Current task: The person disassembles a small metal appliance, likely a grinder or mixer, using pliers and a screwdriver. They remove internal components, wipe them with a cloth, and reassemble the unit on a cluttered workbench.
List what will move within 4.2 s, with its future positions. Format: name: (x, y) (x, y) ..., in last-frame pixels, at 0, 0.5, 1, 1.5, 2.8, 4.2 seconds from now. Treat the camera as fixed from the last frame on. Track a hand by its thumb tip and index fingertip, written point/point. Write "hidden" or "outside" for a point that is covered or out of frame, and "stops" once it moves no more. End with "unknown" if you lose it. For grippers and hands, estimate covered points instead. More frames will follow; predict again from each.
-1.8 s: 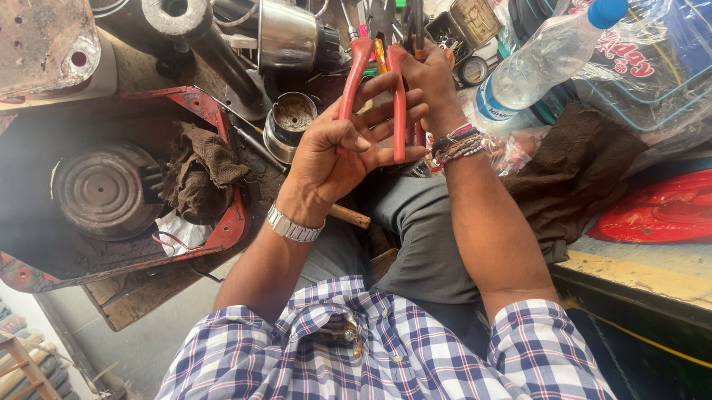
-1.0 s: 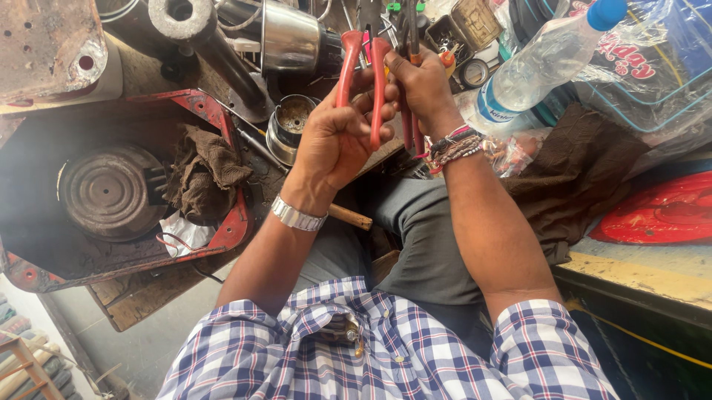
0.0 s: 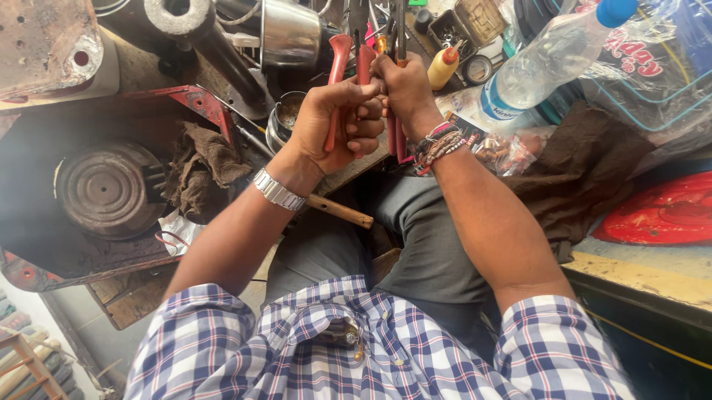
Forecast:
pliers with bright red handles: (352, 61) (326, 70) (325, 69) (310, 52) (338, 111) (347, 129)
long pliers with dark red handles: (398, 64) (387, 61) (367, 68) (370, 72) (380, 73) (392, 84)
small steel mixer jar: (285, 122) (285, 122) (285, 122) (285, 122) (285, 122) (314, 71)
metal mixer blade with shaft: hidden hidden outside outside (370, 34) (390, 21)
left hand: (368, 85)/(370, 93) (345, 100)/(334, 101) (340, 98)/(349, 94) (336, 70)/(322, 81) (342, 132)/(350, 112) (263, 35)/(271, 25)
right hand: (378, 53)/(377, 71) (372, 55)/(373, 74) (355, 64)/(356, 68) (366, 63)/(366, 77) (369, 44)/(372, 30) (406, 27)/(391, 20)

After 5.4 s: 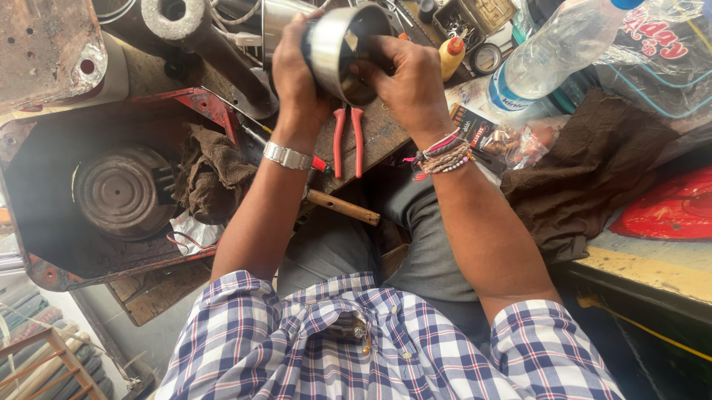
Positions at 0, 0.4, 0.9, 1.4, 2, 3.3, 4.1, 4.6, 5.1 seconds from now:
small steel mixer jar: (343, 53) (355, 63) (339, 54) (312, 71) (374, 61) (288, 116) stops
metal mixer blade with shaft: hidden hidden (340, 58) (314, 76) (374, 50) hidden (295, 99) (306, 78) (316, 59)
left hand: (293, 17)/(323, 11) (306, 24)/(337, 24) (317, 37)/(341, 35) (291, 58)/(313, 52) (333, 33)/(318, 18) (310, 117)/(306, 118) (296, 110)/(284, 108) (297, 77)/(308, 73) (303, 58)/(318, 55)
right hand: (353, 63)/(354, 44) (383, 71)/(375, 61) (388, 24)/(378, 23) (388, 47)/(391, 44) (397, 54)/(387, 38) (342, 82)/(347, 82) (349, 91)/(351, 81) (344, 99)/(351, 85) (335, 48)/(334, 37)

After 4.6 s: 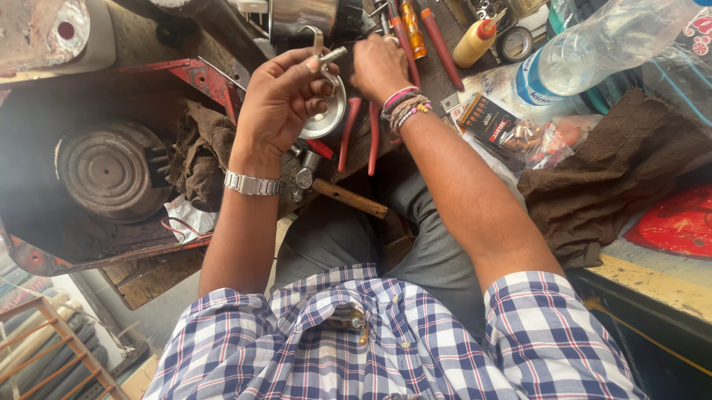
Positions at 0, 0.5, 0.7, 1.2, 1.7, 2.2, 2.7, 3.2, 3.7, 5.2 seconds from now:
metal mixer blade with shaft: (323, 60) (336, 39) (344, 39) (356, 43) (321, 53) (317, 95) (328, 93) (317, 108) stops
left hand: (311, 58)/(323, 52) (320, 36)/(337, 33) (329, 37)/(348, 34) (339, 41)/(354, 39) (319, 73)/(316, 57) (307, 106)/(303, 94) (314, 94)/(312, 96) (625, 387)/(653, 355) outside/(652, 384) (300, 102)/(249, 75)
right hand: (356, 79)/(365, 64) (358, 27)/(358, 13) (388, 7)/outside (373, 44)/(371, 16) (388, 30)/(389, 14) (375, 68)/(378, 50) (375, 72)/(381, 50) (382, 49)/(387, 37) (382, 54)/(387, 42) (386, 56)/(392, 48)

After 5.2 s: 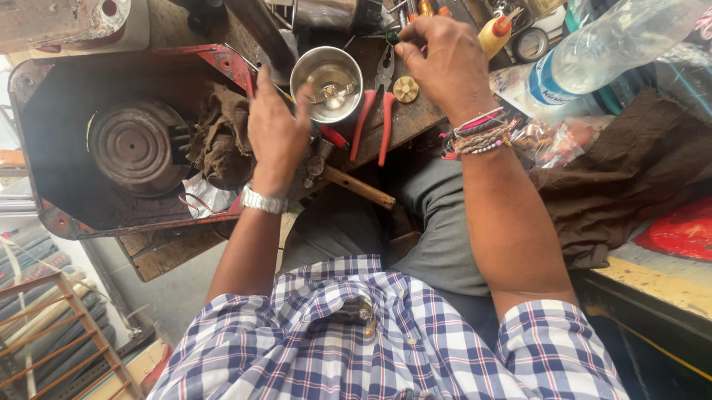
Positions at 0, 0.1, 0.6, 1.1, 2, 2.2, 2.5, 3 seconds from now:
pliers with bright red handles: (378, 104) (378, 104) (378, 104) (373, 101) (375, 92) (376, 92) (375, 91) (421, 41)
metal mixer blade with shaft: (332, 94) (332, 94) (343, 88) (340, 83) (333, 80) (331, 78) (320, 72) (330, 54)
left hand: (314, 87)/(268, 59) (303, 84)/(271, 70) (333, 88)/(331, 86) (337, 85)/(325, 82) (320, 85)/(314, 79) (317, 83)/(312, 77) (313, 86)/(309, 73) (342, 50)/(334, 42)
right hand: (398, 44)/(404, 36) (392, 49)/(400, 42) (418, 57)/(430, 47) (383, 131)/(393, 122) (387, 101)/(394, 94) (386, 94)/(399, 88) (403, 101)/(410, 108) (412, 53)/(413, 39)

